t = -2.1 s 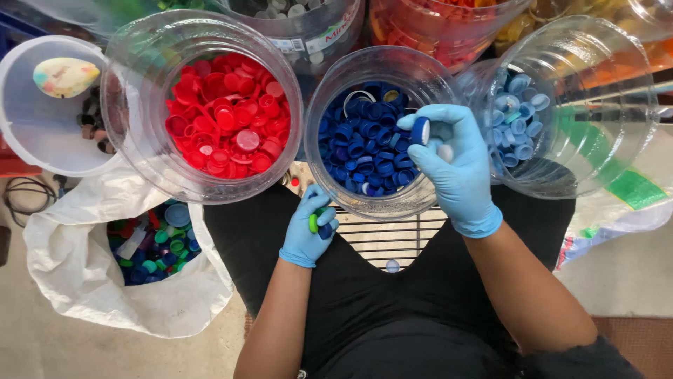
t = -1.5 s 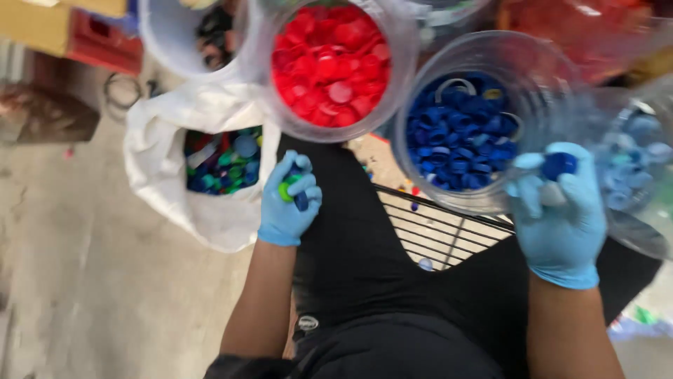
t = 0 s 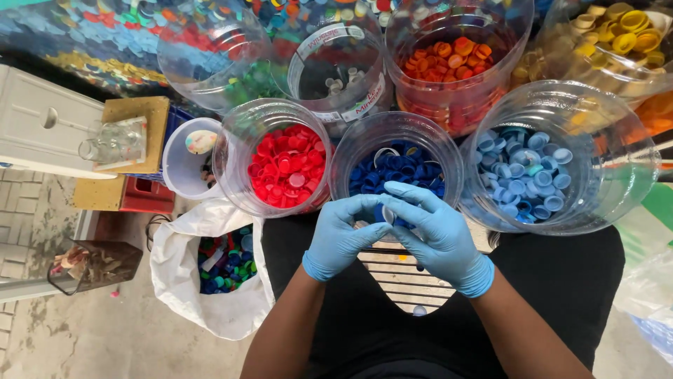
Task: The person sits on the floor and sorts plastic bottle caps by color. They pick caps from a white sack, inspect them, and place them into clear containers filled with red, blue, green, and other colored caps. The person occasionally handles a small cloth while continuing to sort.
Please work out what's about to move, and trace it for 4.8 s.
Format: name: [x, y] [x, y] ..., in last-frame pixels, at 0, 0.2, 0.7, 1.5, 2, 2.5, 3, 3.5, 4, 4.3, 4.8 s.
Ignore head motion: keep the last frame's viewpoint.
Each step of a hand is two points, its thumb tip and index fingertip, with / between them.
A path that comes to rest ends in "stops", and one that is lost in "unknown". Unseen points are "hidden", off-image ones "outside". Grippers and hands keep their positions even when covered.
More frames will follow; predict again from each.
dark blue cap with white insert: [384, 213] [382, 215] [397, 226] [395, 231] [396, 226] [377, 201] [375, 207] [346, 191] [333, 232] [318, 233] [363, 210]
small white cap: hidden hidden hidden hidden hidden hidden hidden [399, 182] [503, 154] hidden hidden
left hand: [393, 221]/[391, 196] [399, 223]/[398, 206] [405, 237]/[406, 214] [402, 237]/[403, 215] [404, 235]/[404, 218] [380, 202]/[389, 193] [380, 211]/[383, 214] [350, 186]/[357, 183] [345, 239]/[344, 219] [317, 236]/[337, 221] [375, 213]/[370, 194]
right hand: [385, 222]/[382, 197] [390, 226]/[384, 202] [396, 234]/[400, 213] [395, 238]/[396, 216] [391, 237]/[396, 228] [371, 210]/[376, 198] [369, 217]/[381, 217] [416, 166]/[392, 160] [508, 152]/[517, 149] [355, 117]/[354, 65] [369, 216]/[364, 187]

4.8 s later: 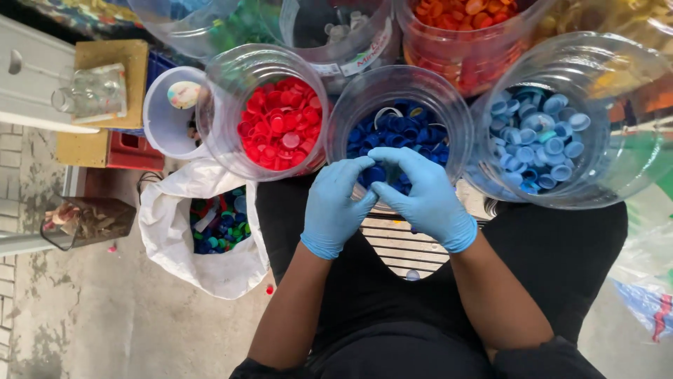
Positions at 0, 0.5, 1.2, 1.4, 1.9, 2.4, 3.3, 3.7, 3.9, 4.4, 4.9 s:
white plastic cap insert: hidden hidden [431, 139] [431, 139] [436, 143] [481, 145] hidden hidden hidden hidden hidden
left hand: [379, 180]/[375, 160] [393, 157]/[395, 141] [380, 145]/[380, 141] [394, 156]/[397, 143] [426, 140]/[427, 141] [480, 181]/[486, 85] [379, 189]/[375, 194] [382, 176]/[389, 169] [387, 172]/[393, 154] [414, 158]/[416, 152] [407, 145]/[410, 144]
right hand: [373, 183]/[369, 151] [411, 175]/[429, 108] [459, 149]/[456, 98] [505, 148]/[501, 103] [555, 150]/[542, 111] [498, 124]/[472, 102] outside/[661, 192] [538, 158]/[517, 144] [422, 171]/[419, 143] [405, 165]/[401, 148] [421, 194]/[437, 115]

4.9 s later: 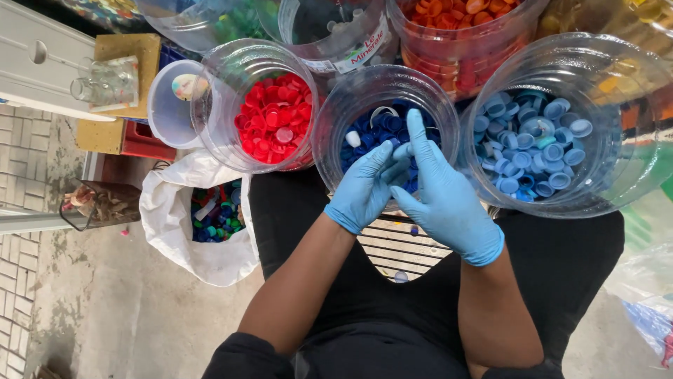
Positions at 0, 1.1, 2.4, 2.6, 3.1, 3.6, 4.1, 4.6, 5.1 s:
dark teal cap: hidden hidden hidden hidden hidden hidden [400, 141] [396, 153] [399, 155]
left hand: [392, 142]/[397, 141] [358, 132]/[372, 106] [349, 142]/[350, 143] [349, 145]/[350, 148] [341, 149]/[339, 152] [348, 161]/[350, 138] [393, 156]/[390, 134] [394, 151]/[387, 132] [396, 155]/[393, 136]
right hand: [397, 191]/[413, 111] [479, 161]/[471, 116] [525, 158]/[499, 122] [522, 164]/[494, 128] [546, 160]/[508, 126] [550, 163]/[511, 126] [418, 171]/[419, 130] [425, 169]/[434, 114] [419, 187]/[445, 108]

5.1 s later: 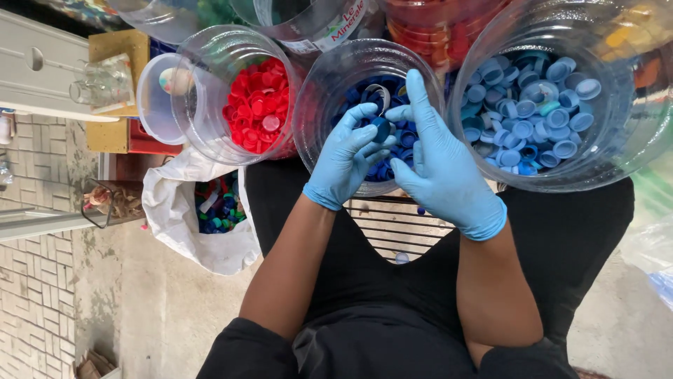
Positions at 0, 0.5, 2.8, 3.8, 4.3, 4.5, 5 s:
large light blue lid: hidden hidden hidden hidden hidden [216, 189] [197, 195]
handful of mixed caps: hidden hidden hidden hidden [233, 196] [214, 199] [198, 207]
left hand: [375, 130]/[374, 109] [373, 134]/[375, 107] [222, 194]/[223, 186] [252, 208]/[239, 184] [236, 203]/[232, 195] [223, 205]/[218, 200] [197, 191]/[202, 202]
right hand: [396, 163]/[415, 72] [402, 152]/[419, 65] [230, 44]/[207, 23] [347, 267]/[335, 244] [353, 255]/[346, 237] [358, 254]/[348, 235] [351, 257]/[344, 237]

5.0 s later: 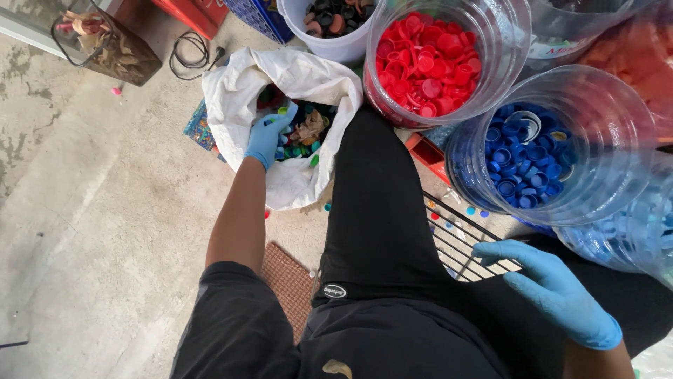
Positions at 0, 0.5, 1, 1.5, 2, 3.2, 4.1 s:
large light blue lid: [288, 112] [283, 112] [344, 106] [464, 124] [549, 190] outside outside
handful of mixed caps: [281, 124] [275, 146] [334, 156] [439, 169] [479, 211] [486, 235] [437, 202]
left hand: [293, 108]/[285, 121] [269, 115]/[278, 124] [327, 113]/[340, 132] [441, 130]/[448, 149] [501, 180]/[496, 187] [517, 207]/[523, 218] [466, 206]/[463, 212]
right hand: [499, 274]/[478, 247] [467, 257]/[441, 234] [378, 212]/[380, 172] [558, 189]/[601, 156] [521, 202]/[577, 151] [518, 234]/[532, 221] outside

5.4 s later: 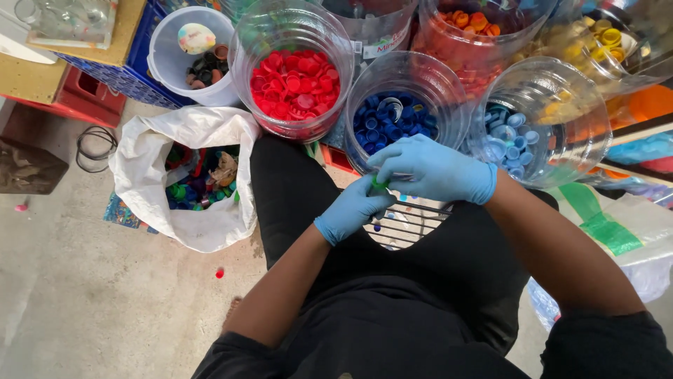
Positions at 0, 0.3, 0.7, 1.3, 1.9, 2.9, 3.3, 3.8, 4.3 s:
handful of mixed caps: [376, 193] [368, 195] [356, 197] [339, 202] [360, 187] [357, 185] [364, 193] [372, 202] [370, 192]
bright green cap: [380, 183] [325, 70] hidden hidden hidden hidden hidden hidden hidden
pale translucent cap: hidden hidden hidden [369, 166] [517, 100] hidden hidden hidden hidden
left hand: [398, 200]/[395, 191] [370, 192]/[371, 187] [325, 187]/[329, 179] [345, 161]/[363, 157] [363, 176]/[373, 155] [353, 149]/[357, 154] [365, 150]/[384, 154] [380, 158]/[393, 168] [368, 203]/[387, 169]
right hand: [388, 185]/[378, 178] [324, 82]/[323, 68] outside [372, 174]/[371, 165] [516, 102]/[517, 98] [353, 173]/[353, 144] [398, 153]/[407, 98] [378, 182]/[378, 158] [414, 145]/[423, 108]

